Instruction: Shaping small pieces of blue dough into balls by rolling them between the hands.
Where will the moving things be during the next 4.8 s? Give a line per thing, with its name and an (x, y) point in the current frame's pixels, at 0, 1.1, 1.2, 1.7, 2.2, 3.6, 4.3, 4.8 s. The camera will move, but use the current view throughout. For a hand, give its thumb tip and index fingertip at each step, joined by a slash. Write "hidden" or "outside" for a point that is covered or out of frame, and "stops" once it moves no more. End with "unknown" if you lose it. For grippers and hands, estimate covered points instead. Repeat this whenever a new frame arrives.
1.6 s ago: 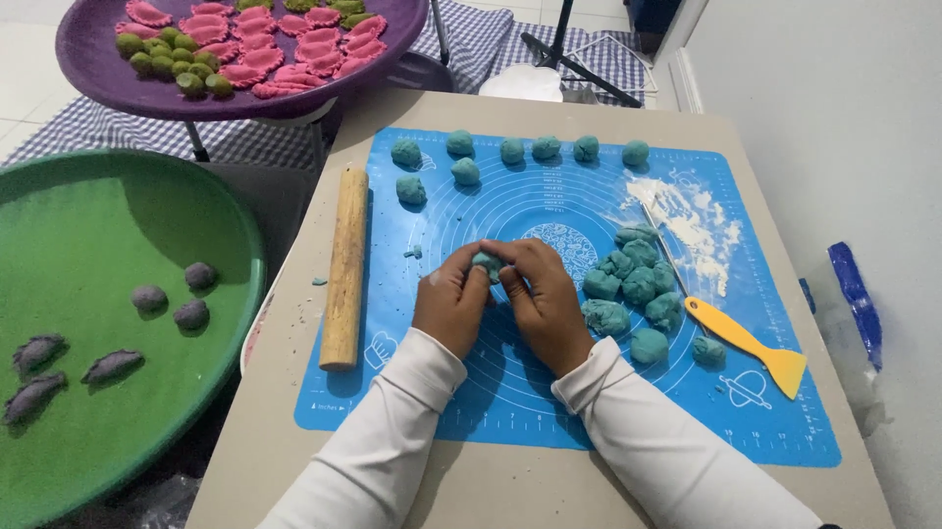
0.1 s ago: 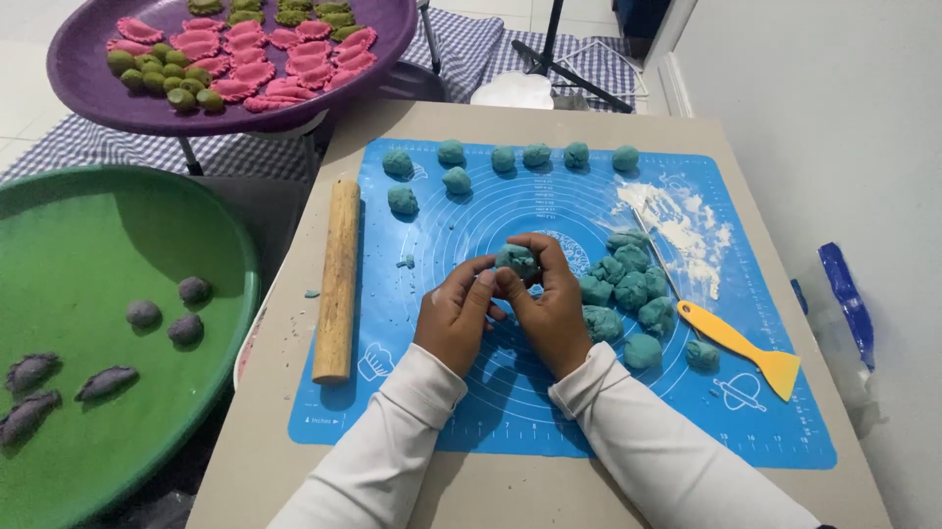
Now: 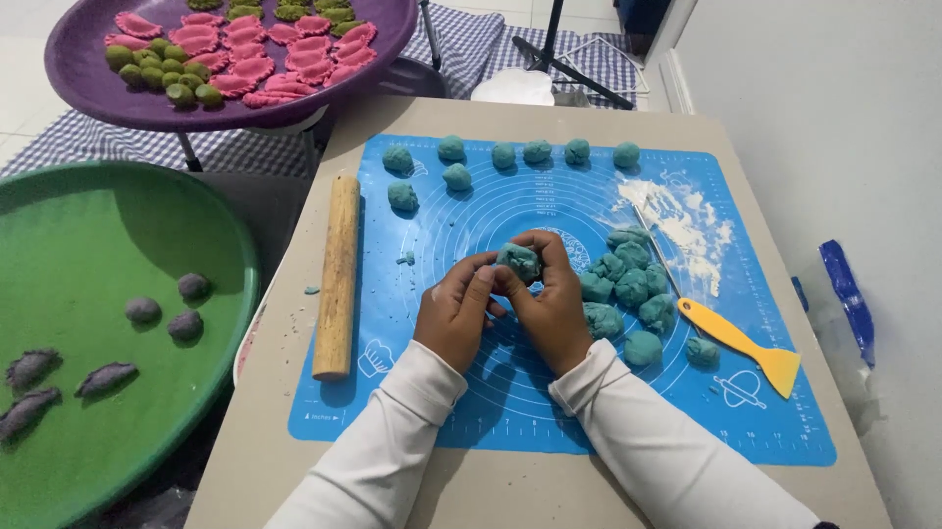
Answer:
small blue dough ball: (518, 263) (484, 265) (484, 265) (507, 283) (503, 276) (526, 268) (522, 255) (505, 266)
left hand: (484, 268)/(498, 259) (488, 270)/(491, 251) (488, 270)/(489, 251) (522, 286)/(511, 255) (515, 280)/(508, 256) (510, 280)/(509, 259) (505, 277)/(505, 254) (494, 275)/(492, 246)
right hand: (503, 264)/(514, 243) (506, 268)/(484, 237) (506, 265)/(483, 238) (524, 259)/(497, 273) (531, 259)/(485, 263) (516, 258)/(503, 265) (531, 252)/(512, 225) (492, 279)/(494, 225)

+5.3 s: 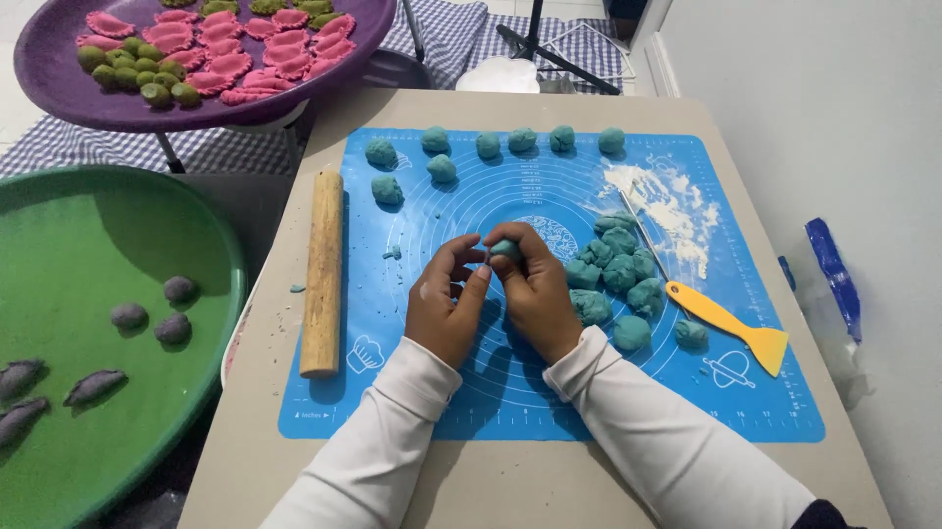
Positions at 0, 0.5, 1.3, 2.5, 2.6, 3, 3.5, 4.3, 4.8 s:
small blue dough ball: (503, 251) (499, 251) (463, 263) (491, 268) (483, 271) (465, 264) (447, 266) (435, 273) (432, 254)
left hand: (483, 265)/(478, 237) (477, 265)/(486, 242) (456, 256)/(470, 238) (480, 256)/(517, 261) (464, 255)/(506, 259) (461, 258)/(475, 250) (433, 243)/(455, 256) (436, 270)/(453, 264) (437, 259)/(442, 241)
right hand: (496, 249)/(487, 241) (514, 253)/(488, 232) (462, 281)/(462, 250) (507, 265)/(482, 252) (491, 265)/(467, 252) (464, 279)/(463, 225) (454, 289)/(447, 240) (454, 283)/(440, 246) (457, 281)/(448, 236)

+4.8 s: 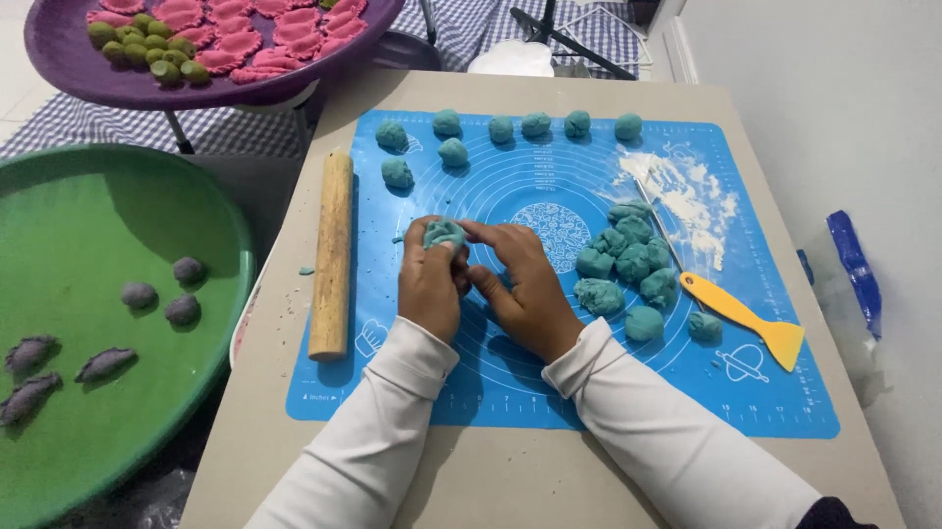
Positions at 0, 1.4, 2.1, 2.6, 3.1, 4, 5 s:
small blue dough ball: (445, 238) (487, 252) (467, 265) (481, 250) (483, 264) (476, 259) (429, 248)
left hand: (449, 244)/(455, 226) (481, 248)/(494, 231) (460, 254)/(480, 247) (479, 258)/(481, 223) (471, 249)/(488, 239) (494, 261)/(495, 256) (452, 244)/(454, 242)
right hand: (469, 266)/(461, 220) (474, 266)/(477, 235) (463, 287)/(451, 237) (488, 254)/(476, 234) (476, 268)/(467, 240) (475, 266)/(465, 238) (459, 287)/(458, 240)

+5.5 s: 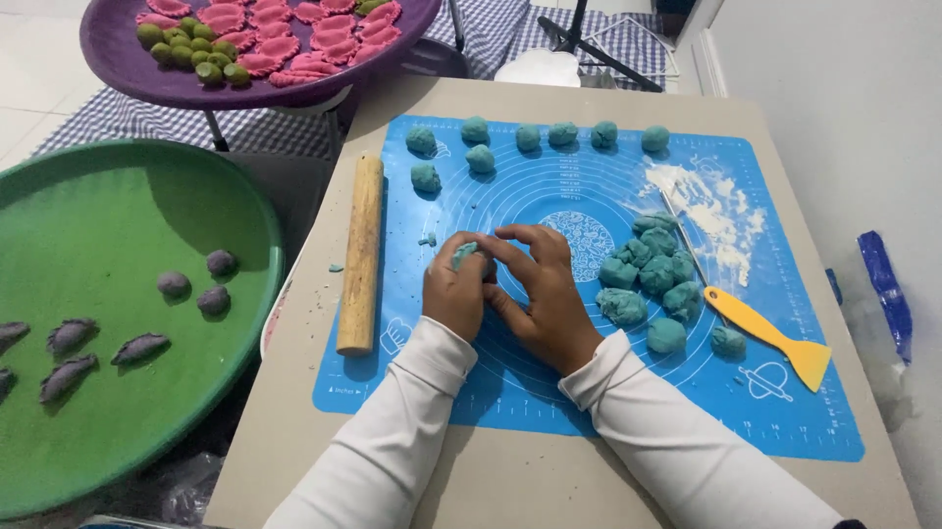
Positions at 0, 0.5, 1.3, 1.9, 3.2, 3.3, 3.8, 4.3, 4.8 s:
small blue dough ball: (467, 257) (491, 254) (494, 262) (492, 269) (482, 264) (463, 250) (474, 268) (488, 250) (485, 259)
left hand: (480, 259)/(496, 258) (491, 249)/(507, 240) (513, 260)/(513, 258) (487, 265)/(509, 268) (478, 256)/(499, 262) (486, 244)/(493, 251) (488, 264)/(505, 273) (489, 258)/(501, 238) (482, 261)/(498, 263)
right hand: (480, 285)/(477, 238) (497, 271)/(497, 230) (509, 265)/(500, 249) (488, 284)/(508, 248) (511, 267)/(492, 234) (519, 261)/(495, 233) (510, 264)/(492, 234) stops

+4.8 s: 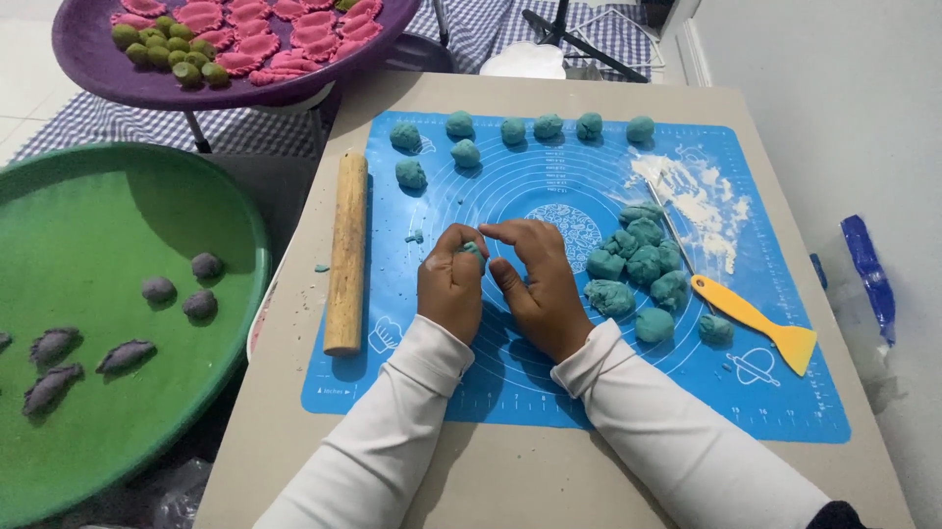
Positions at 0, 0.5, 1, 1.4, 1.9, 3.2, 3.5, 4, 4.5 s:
small blue dough ball: (471, 254) (465, 257) (481, 259) (494, 261) (504, 246) (472, 258) (474, 256) (485, 268) (513, 258)
left hand: (468, 256)/(484, 257) (477, 255)/(489, 270) (488, 252)/(494, 238) (483, 250)/(480, 218) (493, 246)/(506, 232) (472, 256)/(488, 244) (495, 263)/(494, 242) (485, 264)/(496, 247) (508, 252)/(518, 238)
right hand: (496, 259)/(478, 230) (503, 255)/(482, 227) (479, 267)/(467, 233) (487, 263)/(494, 252) (492, 255)/(502, 225) (482, 280)/(479, 241) (490, 269)/(480, 237) (488, 291)/(493, 252) (515, 269)/(506, 237)

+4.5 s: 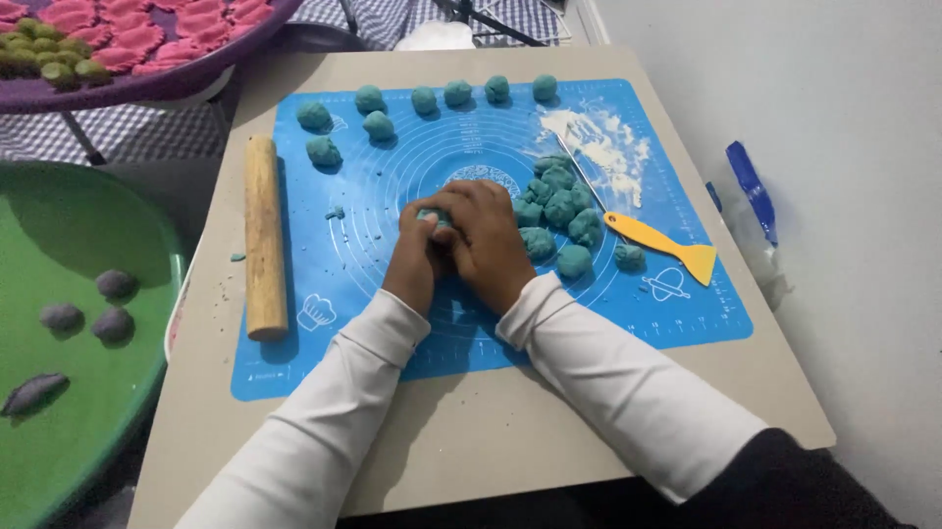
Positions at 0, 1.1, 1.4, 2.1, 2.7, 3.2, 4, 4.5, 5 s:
small blue dough ball: (434, 222) (490, 178) (492, 179) (489, 185) (496, 174) (483, 185) (500, 187) (488, 181) (488, 183)
left hand: (431, 219)/(439, 204) (480, 178)/(501, 168) (481, 185)/(500, 171) (486, 183)/(504, 167) (484, 179)/(505, 175) (476, 184)/(493, 177) (485, 190)/(511, 174) (492, 175)/(508, 168) (488, 181)/(501, 174)
right hand: (434, 229)/(422, 199) (488, 173)/(482, 166) (489, 175)/(480, 157) (495, 178)/(481, 168) (490, 171)/(482, 138) (477, 193)/(469, 161) (504, 167)/(486, 169) (492, 167)/(472, 159) (491, 162)/(472, 156)

